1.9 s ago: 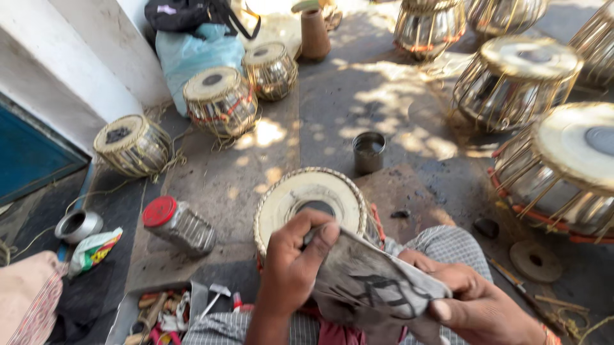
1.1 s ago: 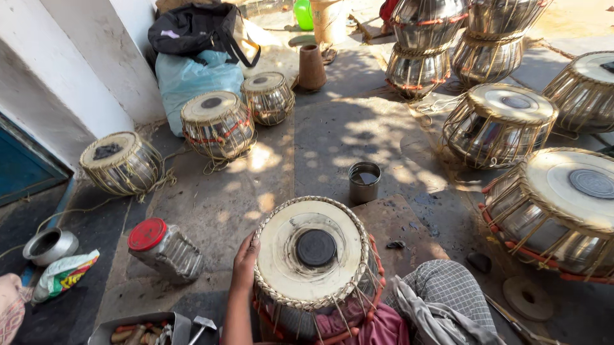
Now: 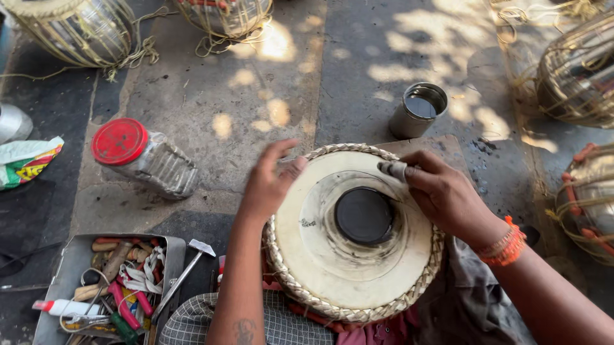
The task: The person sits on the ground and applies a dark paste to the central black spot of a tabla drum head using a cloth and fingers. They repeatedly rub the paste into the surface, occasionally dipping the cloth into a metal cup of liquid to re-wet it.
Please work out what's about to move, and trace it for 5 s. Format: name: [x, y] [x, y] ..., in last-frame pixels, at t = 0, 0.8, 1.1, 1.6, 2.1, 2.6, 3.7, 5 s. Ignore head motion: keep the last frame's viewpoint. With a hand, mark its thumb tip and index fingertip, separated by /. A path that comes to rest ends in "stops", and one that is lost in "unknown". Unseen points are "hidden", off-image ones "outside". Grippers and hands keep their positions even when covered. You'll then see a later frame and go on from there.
tabla drum with cream head and black spot: [353, 234] [340, 227] [340, 230] [343, 233] [411, 292] [411, 292] [338, 220] [353, 241]
stained grey cloth: [475, 292] [454, 304] [430, 321] [464, 323] outside outside [472, 308] [443, 331]
left hand: [302, 162]/[296, 149] [299, 163]/[306, 150] [294, 164]/[300, 152] [274, 190]/[267, 169] [459, 329]/[452, 327] [468, 320]/[453, 318] [268, 196]/[266, 173] [299, 186]/[296, 164]
right hand: [410, 186]/[392, 169] [416, 226]/[393, 209] [419, 250]/[396, 228] [486, 290]/[455, 275] [550, 341]/[502, 320] outside [483, 330]/[453, 295] [410, 238]/[395, 225]

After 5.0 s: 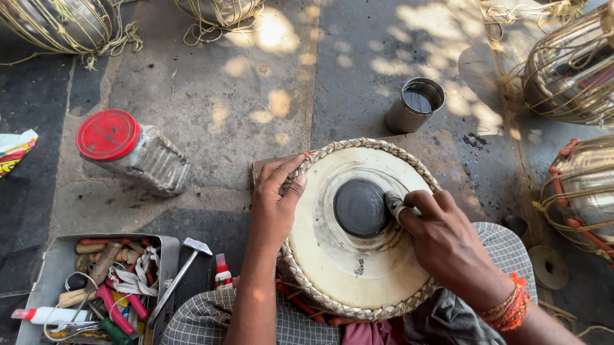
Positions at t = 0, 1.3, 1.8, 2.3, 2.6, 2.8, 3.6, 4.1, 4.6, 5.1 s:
tabla drum with cream head and black spot: [361, 232] [436, 267] [436, 267] [436, 267] [389, 236] [362, 213] [356, 223] [364, 229] [360, 223] [372, 213]
stained grey cloth: [449, 316] outside outside [488, 319] [487, 316] [448, 292] [465, 313] [444, 316] [486, 296] outside
left hand: [305, 177]/[301, 156] [491, 322]/[481, 313] [464, 296]/[458, 293] outside [341, 226]/[312, 198] [286, 191]/[274, 162] [299, 174]/[299, 153] [302, 183]/[302, 159] [294, 180]/[294, 160] [458, 316]/[456, 291]
right hand: [416, 228]/[401, 215] [526, 301]/[478, 281] outside [493, 299]/[450, 263] [550, 306]/[518, 270] [442, 300]/[421, 275] [406, 208]/[376, 185] [412, 239]/[390, 222] [398, 275]/[386, 265] [552, 320]/[487, 304]

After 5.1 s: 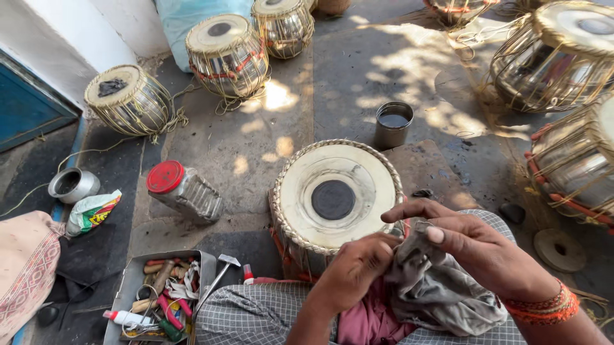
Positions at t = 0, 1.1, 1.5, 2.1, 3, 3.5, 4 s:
tabla drum with cream head and black spot: [336, 199] [336, 199] [343, 203] [349, 216] [349, 216] [334, 220] [332, 230]
stained grey cloth: [436, 286] [428, 279] [431, 284] [425, 259] [420, 284] [433, 284] [442, 267]
left hand: [389, 251]/[399, 242] [360, 242]/[365, 244] [282, 191]/[277, 176] [296, 180]/[296, 164] [293, 182]/[290, 168] [268, 181]/[267, 178] [280, 189]/[283, 179]
right hand: [437, 232]/[404, 237] [463, 252]/[436, 230] [386, 208]/[379, 207] [368, 193]/[355, 186] [392, 235]/[380, 222] [447, 277]/[450, 259] [414, 201]/[414, 186]

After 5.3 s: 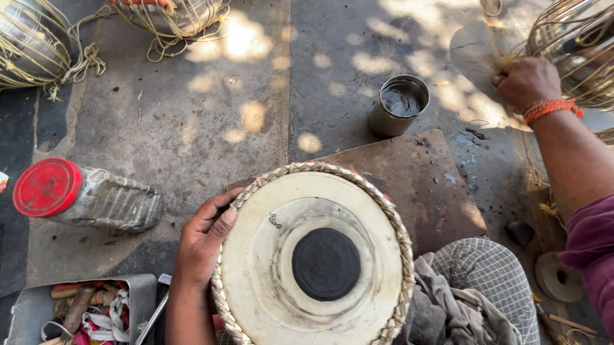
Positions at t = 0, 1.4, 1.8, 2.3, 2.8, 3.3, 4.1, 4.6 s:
tabla drum with cream head and black spot: [313, 259] [319, 253] [321, 254] [321, 250] [321, 238] [320, 240] [324, 255] [322, 255]
small dark scraper piece: hidden [360, 189] [345, 201] [369, 211] hidden hidden [321, 195] [354, 197]
left hand: [233, 213]/[242, 193] [253, 198]/[247, 171] [255, 201]/[249, 174] [248, 193]/[248, 171] [229, 212]/[225, 197] [251, 201]/[242, 171] [257, 200]/[255, 176] [248, 198]/[251, 177]
right hand: [479, 70]/[491, 70] [354, 197]/[348, 184] [336, 209]/[329, 199] [357, 217]/[352, 205] [453, 251]/[448, 245] outside [311, 200]/[303, 192] [341, 205]/[336, 194]

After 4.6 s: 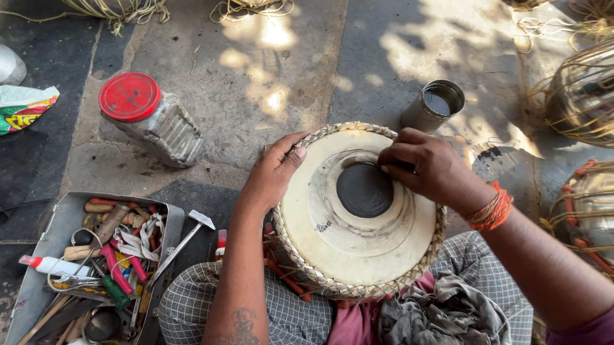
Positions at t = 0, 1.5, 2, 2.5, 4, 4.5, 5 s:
tabla drum with cream head and black spot: [358, 213] [363, 215] [365, 210] [365, 218] [364, 218] [365, 209] [371, 216]
small dark scraper piece: [398, 166] [399, 173] [422, 191] [373, 165] [388, 177] [401, 211] [414, 171]
left hand: [305, 148]/[306, 134] [323, 151]/[320, 130] [314, 150]/[295, 136] [330, 156]/[325, 128] [329, 159]/[324, 131] [316, 149]/[310, 131] [337, 156]/[330, 127]
right hand: [387, 170]/[383, 160] [387, 175]/[383, 163] [407, 193]/[407, 181] [364, 169]/[360, 158] [379, 181]/[373, 170] [400, 218]/[398, 205] [402, 177]/[400, 162]

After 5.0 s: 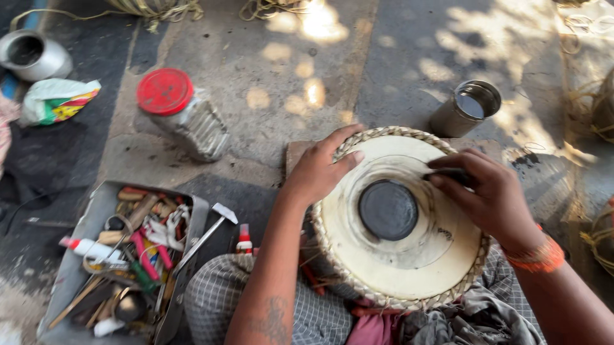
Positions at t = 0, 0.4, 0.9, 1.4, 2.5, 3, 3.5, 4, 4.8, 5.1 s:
tabla drum with cream head and black spot: [398, 218] [398, 223] [392, 220] [389, 219] [381, 219] [384, 218] [397, 214] [401, 215] [395, 213] [396, 208]
small dark scraper piece: [447, 174] [399, 179] [434, 209] [530, 130] hidden hidden [440, 161] [393, 180] [428, 189] [439, 230]
left hand: [365, 156]/[359, 126] [362, 158]/[356, 130] [360, 157]/[357, 130] [335, 153]/[334, 135] [340, 160]/[336, 144] [328, 150]/[320, 143] [357, 151]/[348, 128] [361, 156]/[352, 130] [359, 152]/[346, 129] [359, 147]/[343, 129]
right hand: [433, 180]/[432, 165] [390, 185]/[382, 173] [420, 210]/[418, 199] [522, 123]/[509, 121] [580, 65]/[589, 89] [520, 172]/[523, 170] [435, 168]/[428, 154] [387, 187]/[379, 180] [417, 192]/[412, 182] [427, 231]/[427, 220]

